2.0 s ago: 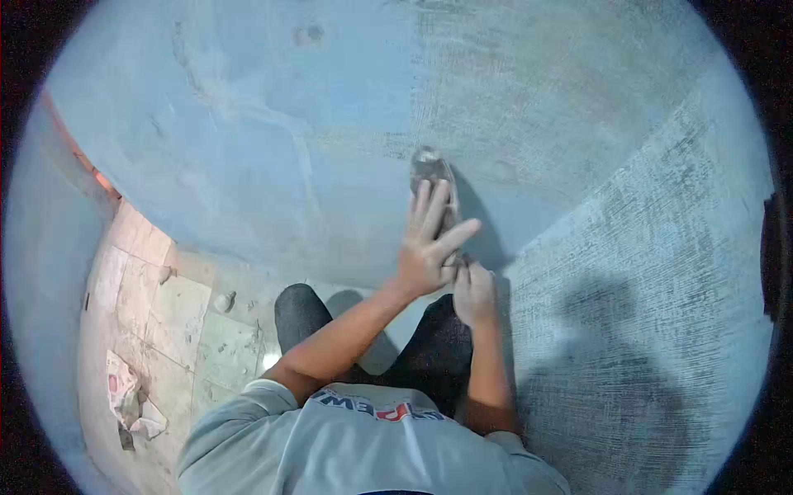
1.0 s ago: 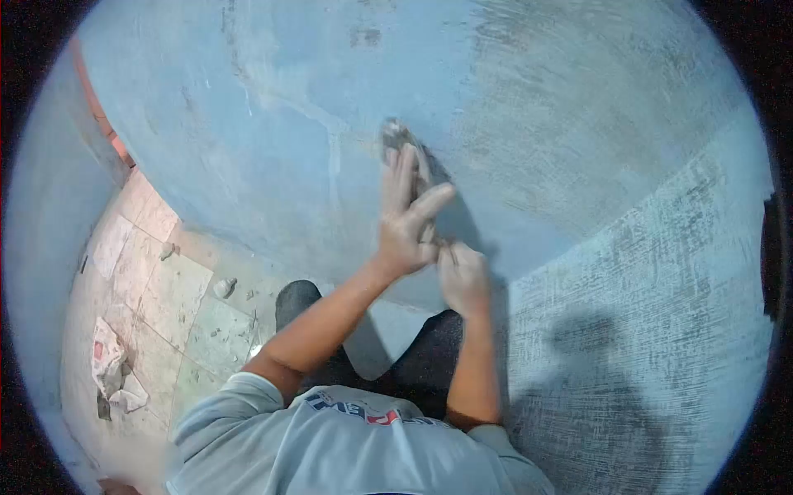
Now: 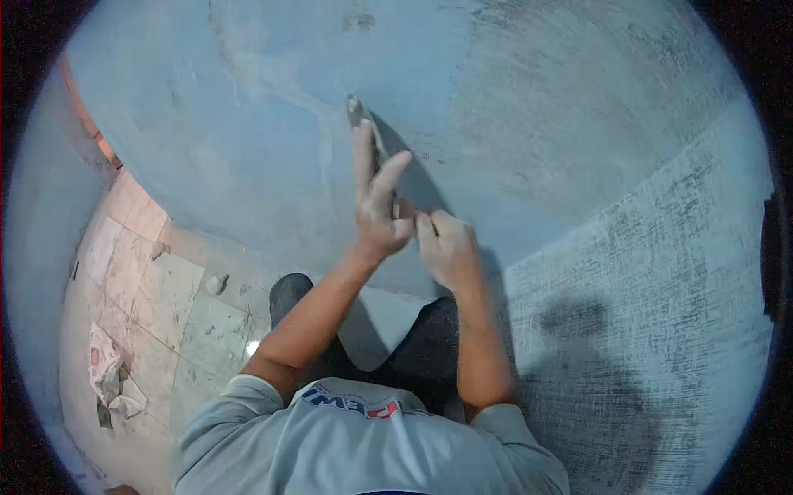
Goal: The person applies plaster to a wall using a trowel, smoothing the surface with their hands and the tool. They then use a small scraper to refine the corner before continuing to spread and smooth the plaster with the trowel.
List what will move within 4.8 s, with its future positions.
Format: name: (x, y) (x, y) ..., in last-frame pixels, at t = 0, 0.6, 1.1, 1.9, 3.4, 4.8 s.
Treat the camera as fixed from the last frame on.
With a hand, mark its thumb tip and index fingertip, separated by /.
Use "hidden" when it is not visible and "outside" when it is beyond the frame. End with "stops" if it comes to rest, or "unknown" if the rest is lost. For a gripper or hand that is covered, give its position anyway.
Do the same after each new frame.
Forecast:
oval metal trowel with wooden handle: (377, 156) (394, 165) (448, 186) (382, 152) (400, 152) (438, 193)
left hand: (404, 191)/(409, 155) (422, 202)/(428, 168) (466, 231)/(483, 202) (406, 190)/(417, 154) (430, 188)/(440, 145) (449, 231)/(474, 200)
right hand: (425, 220)/(430, 227) (432, 226)/(435, 237) (465, 248)/(467, 258) (423, 214)/(427, 220) (441, 215)/(443, 218) (463, 254)/(463, 264)

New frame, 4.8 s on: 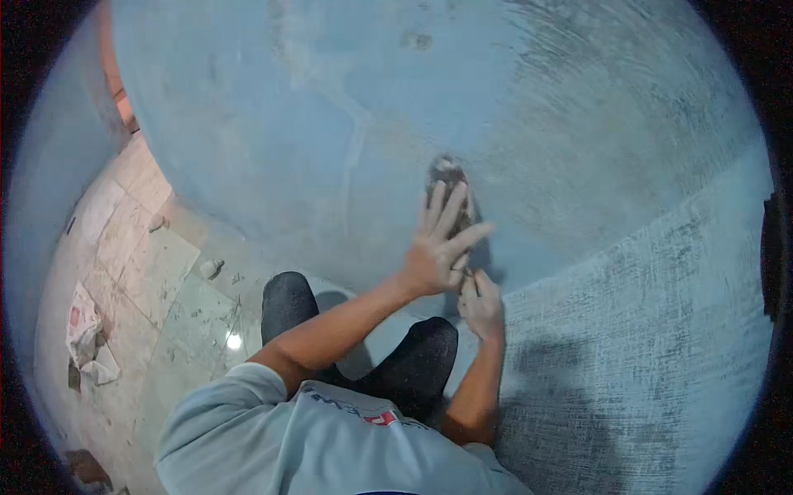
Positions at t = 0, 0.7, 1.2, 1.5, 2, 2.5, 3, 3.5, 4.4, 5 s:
oval metal trowel with wooden handle: (454, 213) (467, 234) (416, 202) (437, 215) (452, 223) (402, 195) (417, 168) (479, 220) (441, 172) (459, 189)
left hand: (459, 250)/(489, 224) (468, 268)/(495, 245) (427, 232)/(440, 193) (449, 249)/(465, 219) (452, 253)/(481, 224) (416, 223)/(433, 181) (433, 207)/(456, 169) (489, 268)/(512, 244) (456, 221)/(482, 187) (471, 237)/(500, 206)
right hand: (467, 275)/(465, 284) (473, 293)/(475, 289) (441, 262)/(445, 258) (461, 276)/(460, 274) (468, 280)/(469, 270) (428, 252)/(434, 248) (446, 234)/(446, 230) (474, 281)/(474, 278) (448, 246)/(453, 248) (462, 262)/(462, 259)

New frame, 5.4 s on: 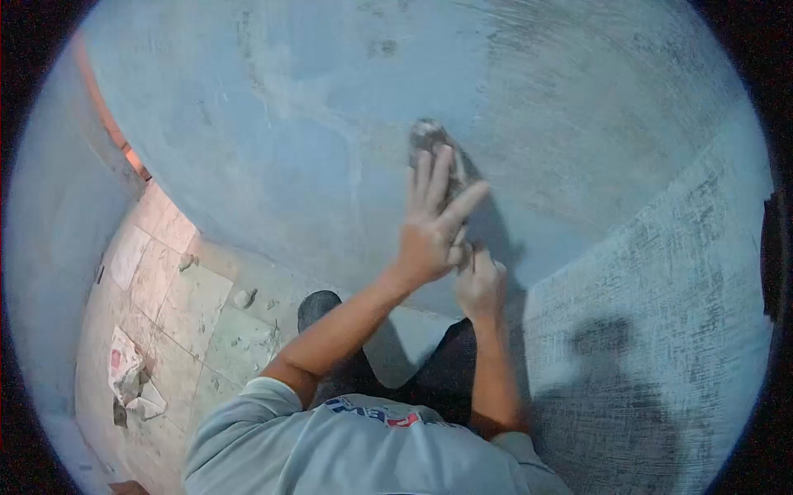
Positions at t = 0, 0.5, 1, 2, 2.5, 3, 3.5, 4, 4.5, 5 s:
oval metal trowel with wooden handle: (445, 181) (383, 154) (374, 151) (496, 212) (432, 158) (386, 150) (497, 193) (388, 250) (495, 264) (514, 255)
left hand: (463, 221)/(485, 184) (408, 191)/(415, 144) (412, 193)/(410, 147) (505, 259)/(527, 234) (462, 202)/(470, 160) (416, 186)/(423, 146) (501, 241)/(529, 222) (392, 270)/(391, 229) (466, 302)/(458, 255) (501, 273)/(500, 297)
right hand: (463, 251)/(467, 252) (423, 225)/(427, 225) (419, 226)/(425, 227) (495, 266)/(484, 287) (467, 227)/(463, 236) (432, 209)/(435, 221) (495, 249)/(485, 252) (405, 283)/(403, 271) (505, 271)/(513, 262) (517, 250)/(542, 243)

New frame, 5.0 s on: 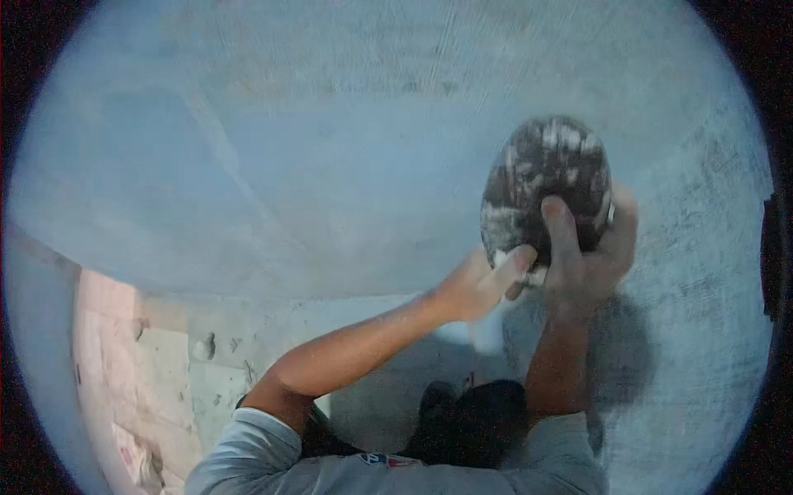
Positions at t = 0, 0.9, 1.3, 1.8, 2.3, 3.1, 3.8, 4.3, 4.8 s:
oval metal trowel with wooden handle: (541, 208) (532, 215) (332, 215) (533, 237) (303, 215) (525, 192) (465, 218) (487, 229) (384, 242)
left hand: (528, 244)/(528, 278) (521, 228)/(522, 233) (417, 233)/(418, 227) (527, 253)/(526, 277) (347, 237)/(368, 218) (502, 327)/(478, 308) (413, 278)/(415, 261) (426, 281)/(425, 287) (374, 285)/(373, 265)
right hand: (551, 198)/(585, 178) (537, 207)/(551, 198) (318, 214)/(339, 200) (548, 212)/(560, 200) (281, 228)/(295, 215) (537, 256)/(533, 239) (407, 271)/(391, 267) (498, 278)/(479, 263) (346, 273)/(386, 230)

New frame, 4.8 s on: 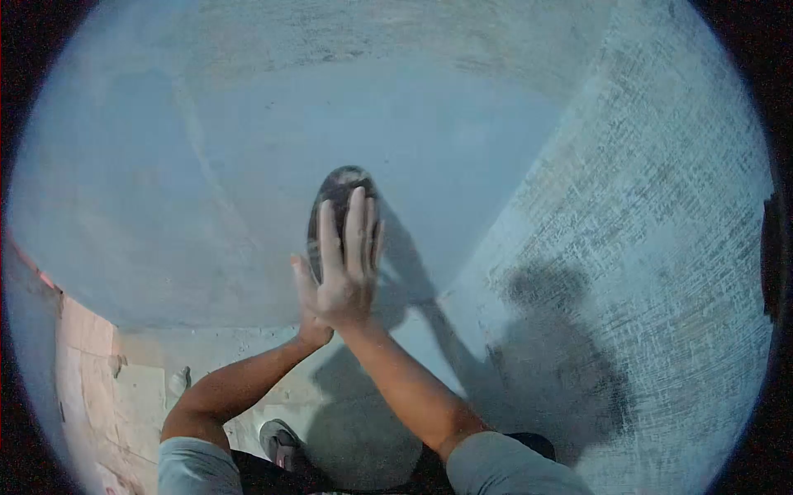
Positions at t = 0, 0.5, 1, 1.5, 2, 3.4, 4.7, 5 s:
oval metal trowel with wooden handle: (339, 238) (355, 220) (434, 176) (455, 176) (472, 155) (346, 221) (411, 178) (412, 190)
left hand: (338, 292)/(336, 273) (344, 275)/(332, 238) (378, 241)/(372, 269) (375, 232)/(358, 266) (384, 220)/(369, 256) (292, 256)/(292, 277) (352, 244)/(361, 269) (347, 237)/(354, 260)
right hand: (300, 257)/(331, 203) (328, 232)/(357, 181) (414, 189)/(463, 123) (429, 186)/(488, 135) (436, 165)/(496, 115) (316, 222)/(388, 169) (381, 184)/(450, 124) (364, 195)/(443, 146)

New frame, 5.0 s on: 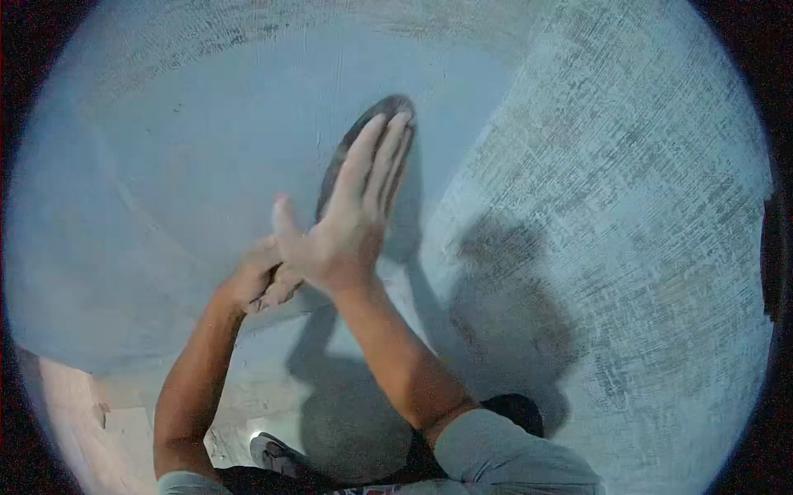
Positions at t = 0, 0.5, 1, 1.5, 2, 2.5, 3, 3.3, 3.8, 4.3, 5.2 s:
oval metal trowel with wooden handle: (349, 176) (403, 125) (432, 132) (425, 113) (408, 123) (336, 184) (295, 216) (403, 107) (403, 116) (402, 141) (293, 221)
left hand: (286, 238)/(298, 262) (334, 202)/(349, 242) (371, 207)/(376, 271) (346, 192)/(352, 251) (320, 194)/(337, 236) (298, 241)/(321, 260) (275, 272)/(300, 284) (312, 174)/(317, 234) (297, 183)/(309, 236) (300, 211)/(317, 248) (267, 262)/(291, 275)
right hand: (296, 191)/(381, 121) (360, 117)/(435, 55) (399, 136)/(445, 67) (392, 126)/(440, 54) (382, 122)/(449, 68) (314, 203)/(357, 127) (268, 245)/(290, 171) (364, 120)/(427, 48) (364, 124)/(429, 46) (353, 162)/(403, 79) (274, 243)/(297, 175)

